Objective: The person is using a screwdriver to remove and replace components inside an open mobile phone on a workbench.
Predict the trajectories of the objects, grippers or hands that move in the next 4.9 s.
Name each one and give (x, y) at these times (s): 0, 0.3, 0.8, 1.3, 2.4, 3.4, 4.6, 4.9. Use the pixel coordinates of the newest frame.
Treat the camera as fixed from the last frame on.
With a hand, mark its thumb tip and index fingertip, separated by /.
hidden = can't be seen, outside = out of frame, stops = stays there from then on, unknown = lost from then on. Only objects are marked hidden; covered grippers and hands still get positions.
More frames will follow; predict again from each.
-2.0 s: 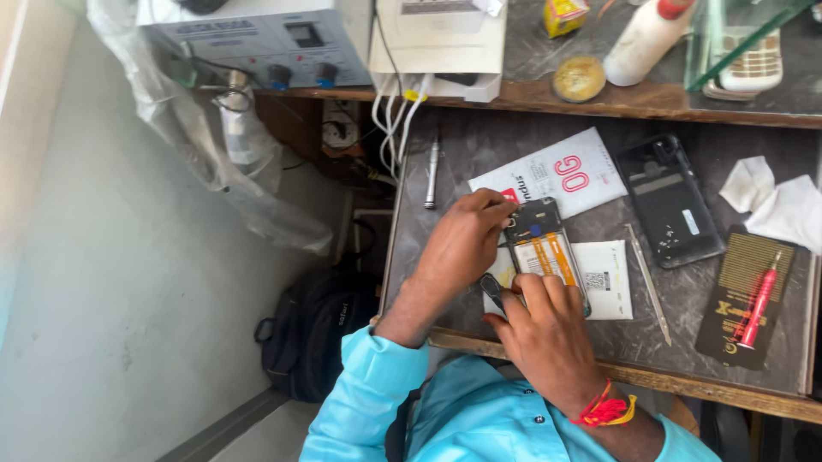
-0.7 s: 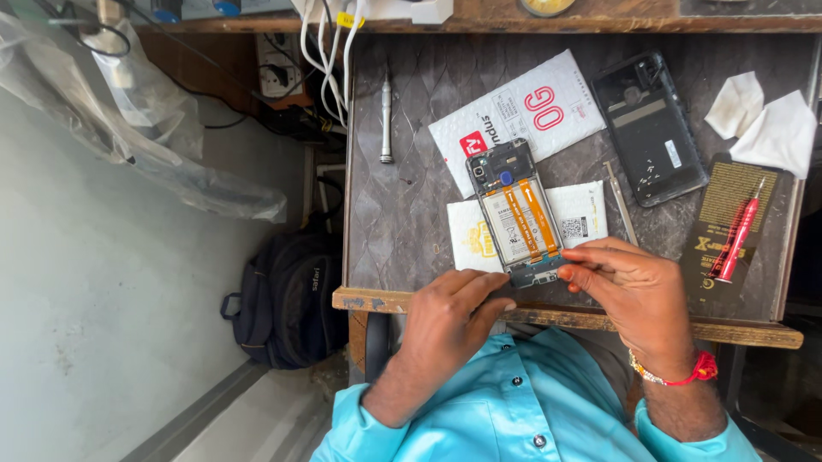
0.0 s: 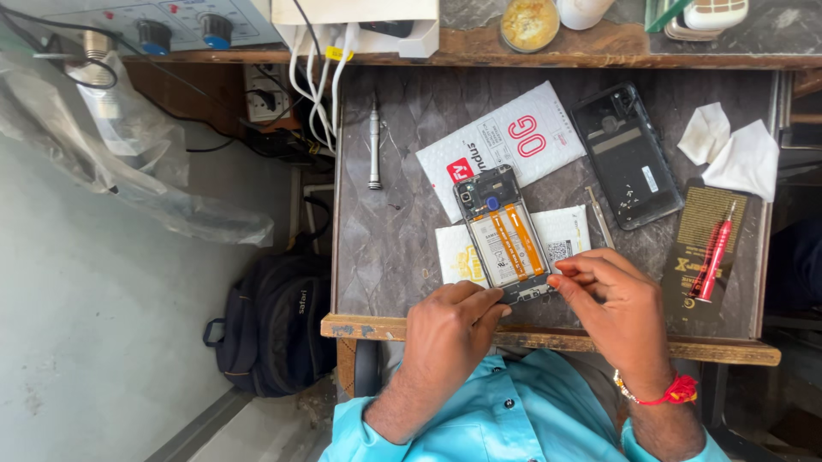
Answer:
white padded envelope with red OG print: (503, 144) (503, 144) (503, 144) (503, 144) (503, 144) (463, 193) (453, 220) (452, 218)
white padded envelope with QR code: (516, 249) (516, 249) (516, 249) (516, 249) (541, 254) (528, 261) (527, 248) (526, 244)
small black phone speaker cover: (527, 290) (527, 287) (531, 287) (536, 286) (547, 278) (563, 267) (564, 254) (558, 256)
left hand: (504, 310)/(497, 296) (498, 312)/(502, 299) (501, 288)/(490, 290) (501, 290)/(498, 286) (497, 302)/(479, 266) (478, 306)/(437, 220) (421, 297)/(441, 199) (432, 280)/(441, 199)
right hand: (558, 278)/(560, 264) (556, 281)/(558, 263) (558, 280)/(563, 267) (564, 278)/(568, 258) (514, 298)/(569, 237) (542, 306)/(561, 224) (555, 294)/(557, 212) (547, 298)/(553, 214)

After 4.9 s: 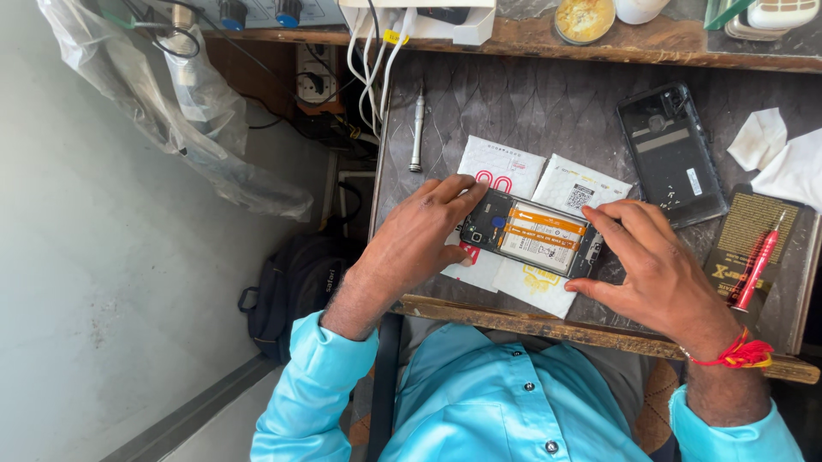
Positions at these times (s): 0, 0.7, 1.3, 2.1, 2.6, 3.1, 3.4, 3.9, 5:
open phone with exposed battery: (529, 235) (535, 230) (537, 232) (537, 231) (536, 235) (517, 230) (562, 229) (524, 234) (523, 226)
red precision screwdriver: (759, 266) (751, 250) (737, 251) (738, 269) (737, 305) (724, 278) (750, 259) (812, 215) (732, 212)
small black phone speaker cover: (590, 252) (596, 248) (594, 250) (595, 250) (595, 254) (572, 243) hidden hidden (589, 258)
left hand: (463, 263)/(480, 185) (483, 253)/(484, 178) (554, 312)/(541, 256) (539, 317)/(537, 280) (539, 302)/(517, 241) (508, 291)/(489, 242) (549, 303)/(541, 259) (489, 284)/(479, 258) (503, 281)/(494, 281)
right hand: (574, 292)/(589, 211) (727, 278)/(752, 280) (727, 278)/(739, 280) (735, 301)/(745, 292) (773, 331)/(774, 316) (754, 306)/(754, 298) (555, 144)/(559, 140) (797, 183)/outside (740, 214)/(774, 206)

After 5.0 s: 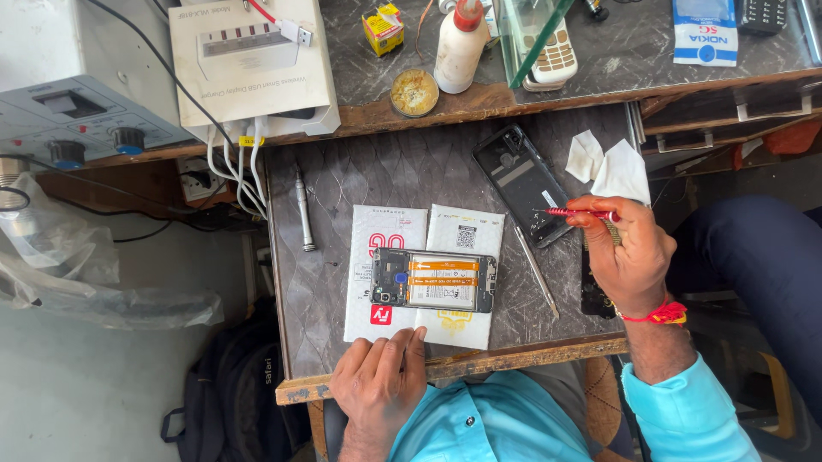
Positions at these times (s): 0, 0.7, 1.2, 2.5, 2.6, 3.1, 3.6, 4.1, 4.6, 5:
red precision screwdriver: (574, 213) (517, 247) (406, 293) (409, 286) (408, 285) (406, 289) (403, 291) (404, 295) (413, 290) (409, 289)
left hand: (417, 329)/(408, 331) (418, 337)/(408, 352) (419, 340)/(396, 372) (420, 337)/(400, 365) (421, 337)/(401, 365) (388, 332)/(364, 318) (390, 330)/(359, 309) (380, 338)/(353, 314) (388, 337)/(363, 305) (389, 336)/(364, 305)
right hand: (580, 213)/(599, 201) (532, 250)/(548, 242) (430, 293)/(415, 288) (435, 284)/(417, 279) (435, 283)/(419, 278) (437, 289)/(414, 284) (436, 291)/(411, 286) (435, 295)/(411, 296) (438, 288)/(424, 285) (437, 289)/(423, 286)

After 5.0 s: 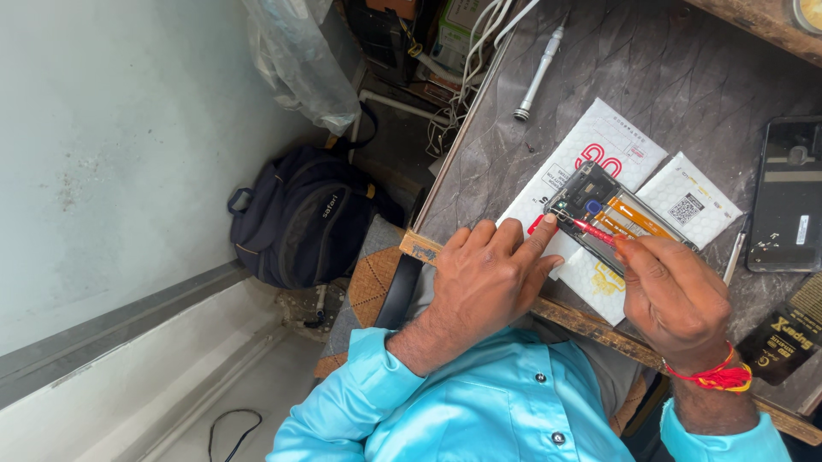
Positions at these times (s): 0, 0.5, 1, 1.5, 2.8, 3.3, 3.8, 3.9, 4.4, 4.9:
red precision screwdriver: (600, 234) (600, 237) (651, 256) (652, 264) (687, 297) (685, 291) (684, 286) (690, 279) (743, 264) (658, 253)
left hand: (557, 264)/(553, 218) (557, 265)/(553, 217) (557, 263)/(552, 221) (592, 290)/(613, 252) (579, 258)/(590, 245) (578, 259)/(587, 248) (578, 257)/(584, 248) (581, 260)/(585, 250) (558, 211)/(573, 177) (575, 204)/(593, 171)
right hand: (629, 254)/(628, 242) (624, 251)/(626, 238) (653, 260)/(665, 254) (691, 252)/(664, 255) (686, 308)/(696, 284) (683, 301)/(689, 279) (678, 290)/(707, 271) (689, 282)/(729, 268) (730, 264)/(793, 252) (641, 256)/(690, 228)

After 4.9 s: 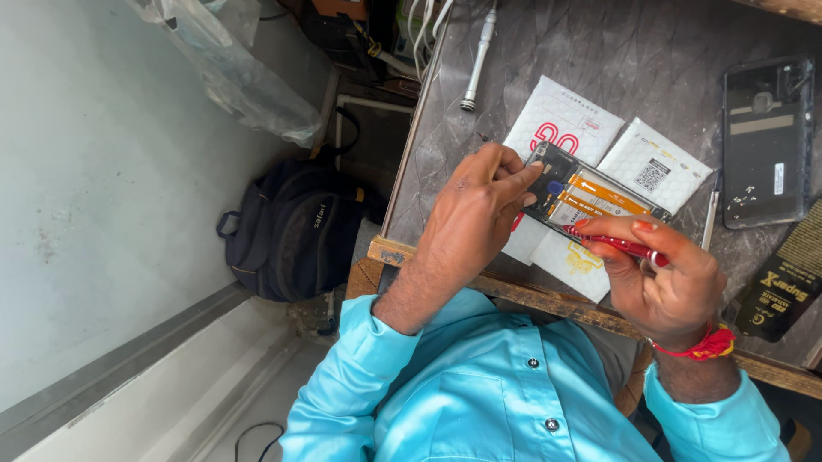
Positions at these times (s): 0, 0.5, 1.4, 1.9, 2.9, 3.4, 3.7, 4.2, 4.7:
open phone with exposed battery: (591, 201) (589, 201) (582, 193) (573, 189) (576, 184) (576, 189) (576, 190) (588, 226) (565, 219)
red precision screwdriver: (614, 243) (597, 238) (556, 221) (552, 218) (552, 222) (548, 222) (549, 225) (815, 298) (808, 275)
small black phone speaker cover: hidden hidden hidden hidden hidden hidden hidden (739, 249) (789, 242)
right hand: (601, 246)/(638, 216) (586, 240)/(627, 216) (568, 240)/(589, 224) (555, 240)/(576, 204) (567, 247)/(568, 209) (584, 253)/(563, 219) (558, 247)/(580, 237) (809, 301)/(816, 294) (805, 276)/outside

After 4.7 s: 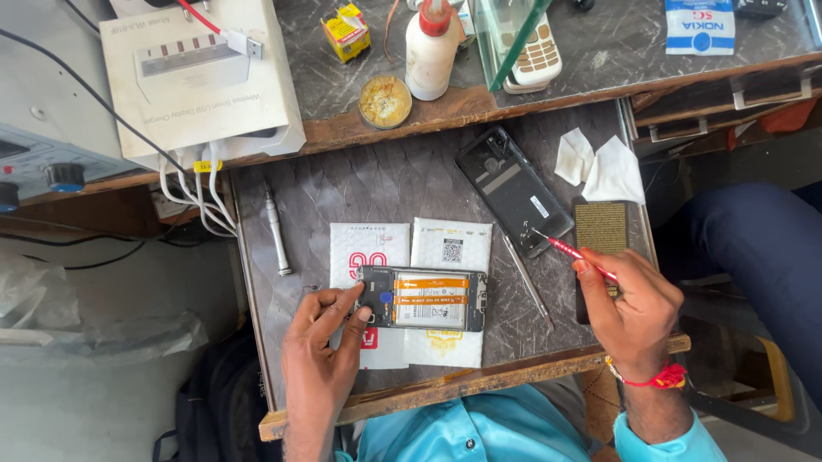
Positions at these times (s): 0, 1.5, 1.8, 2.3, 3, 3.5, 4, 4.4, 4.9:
open phone with exposed battery: (421, 299) (396, 304) stops
red precision screwdriver: (581, 259) (404, 260) (401, 258) (401, 259) (380, 266) (334, 282) (330, 282) (334, 279) (326, 277)
small black phone speaker cover: (478, 302) (438, 320) (436, 323) (432, 323) (439, 320) (436, 315) stops
right hand: (580, 260)/(587, 251) (411, 263)/(410, 256) (409, 260)/(408, 253) (410, 260)/(409, 253) (388, 267)/(388, 259) (344, 281)/(338, 269) (339, 276)/(332, 271) (341, 286)/(352, 256) (337, 287)/(356, 258)

